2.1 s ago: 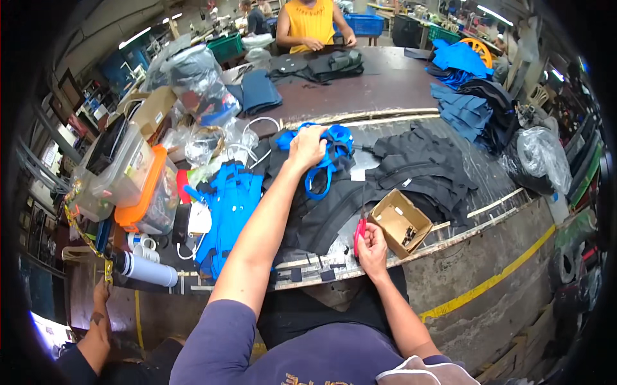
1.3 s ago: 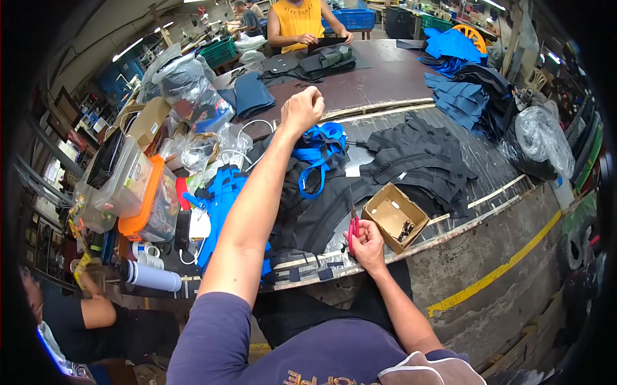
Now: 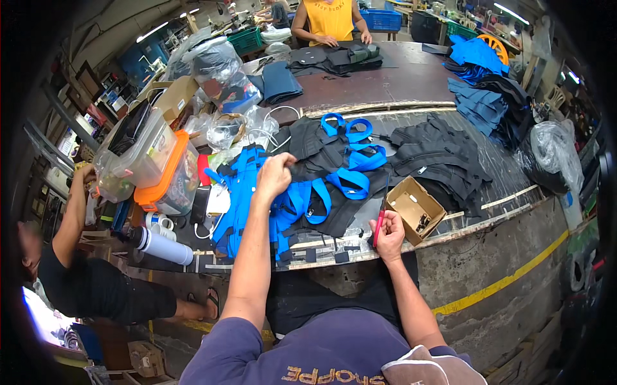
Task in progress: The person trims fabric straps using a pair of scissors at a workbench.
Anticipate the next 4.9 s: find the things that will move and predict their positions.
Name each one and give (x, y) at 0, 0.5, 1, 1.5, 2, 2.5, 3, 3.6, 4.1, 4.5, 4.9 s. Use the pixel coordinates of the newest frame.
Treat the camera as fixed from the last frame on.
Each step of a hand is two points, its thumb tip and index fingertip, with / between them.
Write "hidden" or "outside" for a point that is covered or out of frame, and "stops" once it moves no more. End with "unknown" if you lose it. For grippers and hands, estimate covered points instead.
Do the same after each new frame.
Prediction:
red-handled scissors: (380, 219) (378, 215) (381, 215) (379, 213) (378, 213) (380, 216) (383, 213) (381, 210) (379, 241) (376, 263) (362, 259)
chain of looped blue straps: (342, 178) (340, 181) (341, 173) (334, 183) (342, 182) (342, 178) (345, 176) (342, 177) (344, 182) (363, 196) (352, 199)
left hand: (284, 168)/(293, 160) (288, 187)/(297, 181) (327, 156)/(310, 169) (295, 184)/(284, 173) (315, 201)/(319, 193) (317, 203)/(324, 193) (328, 220)/(329, 209) (313, 225)/(323, 205) (316, 206)/(339, 193) (355, 222)/(376, 205) (343, 232)/(363, 211)
right hand: (370, 221)/(381, 215) (368, 220)/(379, 214) (371, 220)/(381, 214) (369, 219)/(379, 213) (369, 218)/(379, 212) (372, 215)/(378, 215) (377, 209)/(379, 216) (374, 208)/(378, 215) (370, 244)/(372, 240) (369, 277)/(368, 274) (354, 271)/(354, 270)

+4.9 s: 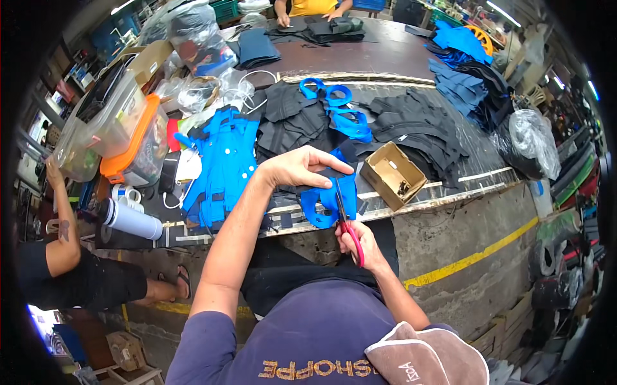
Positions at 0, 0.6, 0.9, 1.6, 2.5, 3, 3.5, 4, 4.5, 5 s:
red-handled scissors: (346, 222) (346, 222) (345, 221) (340, 210) (343, 162) (342, 210) (333, 223) stops
right hand: (338, 234)/(337, 234) (339, 232)/(339, 233) (337, 235)/(339, 234) (333, 221)/(337, 224) (320, 180)/(331, 174) (335, 225)/(341, 227) (326, 235)/(331, 241) stops

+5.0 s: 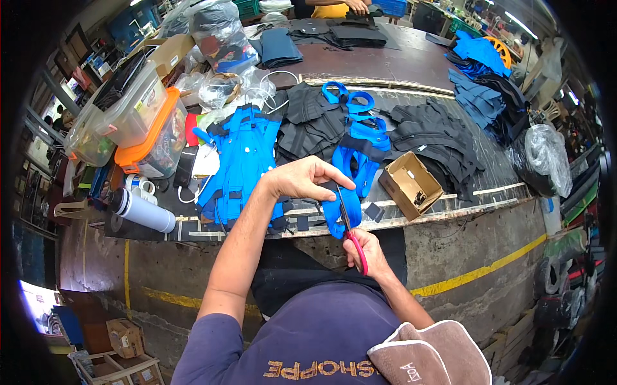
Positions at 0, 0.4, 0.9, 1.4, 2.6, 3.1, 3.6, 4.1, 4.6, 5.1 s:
red-handled scissors: (349, 231) (350, 227) (354, 189) (347, 156) (350, 186) stops
chain of looped blue straps: (355, 162) (355, 161) (350, 152) (363, 139) (369, 138) stops
single blue strap with black ends: hidden hidden hidden (319, 199) (338, 185) (338, 186) (338, 187) (339, 186) (341, 190) (342, 191)
left hand: (335, 202)/(353, 187) (337, 205)/(355, 188) (318, 167)/(330, 136) (314, 165)/(330, 139) (341, 126)/(330, 144) (341, 131)/(331, 150) (341, 131)/(331, 152) (338, 141)/(337, 151) (342, 147)/(342, 156) (344, 153)/(344, 160)
right hand: (341, 242)/(345, 247) (341, 239)/(346, 244) (333, 210)/(345, 204) (327, 178)/(326, 169) (338, 193)/(341, 200) (339, 192)/(340, 202) (339, 193)/(340, 203) (338, 194)/(340, 205) (340, 192)/(344, 202) (339, 192)/(343, 201)

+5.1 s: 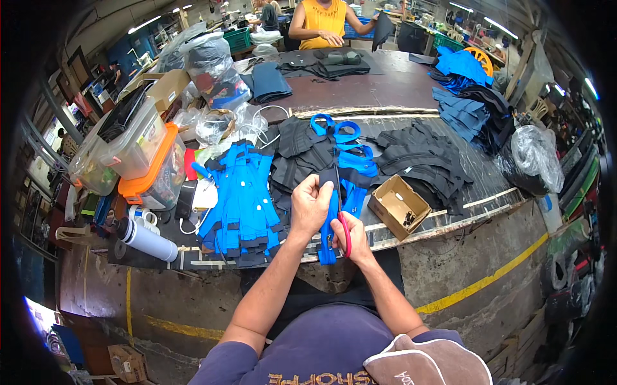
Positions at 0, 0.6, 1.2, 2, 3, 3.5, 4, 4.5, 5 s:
red-handled scissors: (341, 215) (357, 204) (347, 214) (347, 217) (349, 220) (361, 219) (372, 218) (362, 227) (362, 221)
chain of looped blue straps: (354, 166) (344, 163) (344, 163) (344, 163) (344, 163) (344, 163) (349, 159) (339, 137) (315, 177)
single blue strap with black ends: (329, 218) (324, 217) (217, 162) (255, 156) (255, 156) hidden hidden hidden hidden
left hand: (330, 182)/(330, 189) (319, 178)/(316, 188) (228, 185)/(227, 179) outside/(429, 367) outside (363, 141)/(388, 199) (357, 184)/(354, 182) (328, 94)/(328, 99) (276, 172)/(269, 172)
right hand: (329, 219)/(333, 227) (352, 201)/(346, 217) (339, 213)/(339, 225) (335, 220)/(337, 226) (338, 222)/(339, 229) (346, 217)/(343, 224) (372, 214)/(363, 222) (361, 217)/(354, 225) (358, 214)/(352, 224)

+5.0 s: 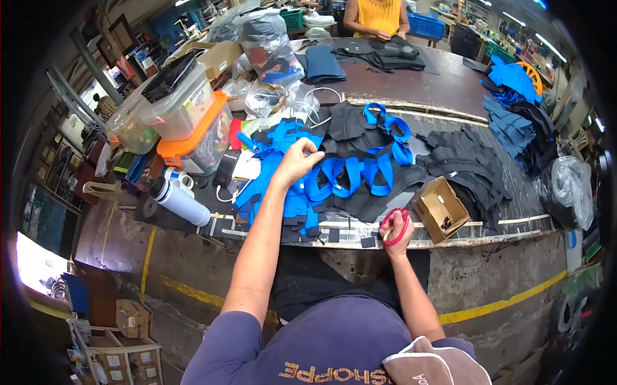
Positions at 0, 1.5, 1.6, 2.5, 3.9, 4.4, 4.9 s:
red-handled scissors: (401, 218) (361, 227) (361, 227) (365, 231) stops
chain of looped blue straps: (362, 166) (370, 171) (372, 172) (373, 175) (374, 177) stops
left hand: (323, 155)/(317, 154) (331, 187)/(342, 186) (335, 190)/(349, 186) (346, 194)/(367, 182) (350, 201)/(374, 185) (355, 214)/(376, 194) (358, 214)/(380, 193)
right hand: (398, 210)/(390, 219) (355, 234)/(358, 244) (354, 235)/(358, 245) (361, 237)/(365, 251) (360, 242)/(363, 250) stops

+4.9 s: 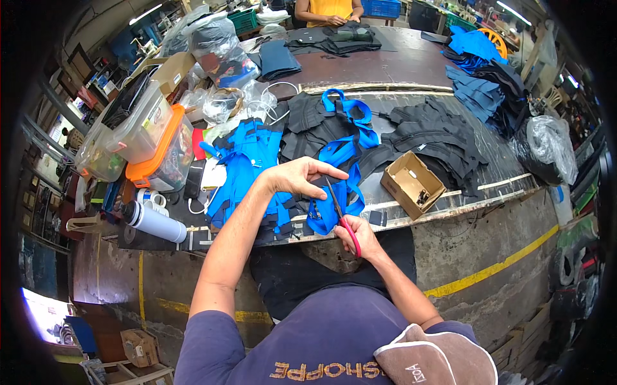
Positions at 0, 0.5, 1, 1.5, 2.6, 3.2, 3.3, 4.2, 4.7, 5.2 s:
red-handled scissors: (342, 218) (340, 216) (341, 215) (341, 214) (364, 165) (346, 230) (345, 228) (344, 220) stops
left hand: (326, 201)/(347, 177) (325, 200)/(347, 169) (323, 192)/(343, 155) (327, 198)/(346, 162) (314, 185)/(331, 170) (317, 187)/(333, 168) (320, 188)/(338, 168) (327, 198)/(347, 176) stops
right hand: (333, 228)/(340, 234) (331, 227)/(338, 231) (333, 226)/(339, 231) (333, 223)/(339, 229) (338, 183)/(348, 176) (341, 243)/(347, 245) (340, 242)/(347, 243) (335, 235)/(345, 237) (337, 235)/(351, 238) (335, 230)/(349, 234)

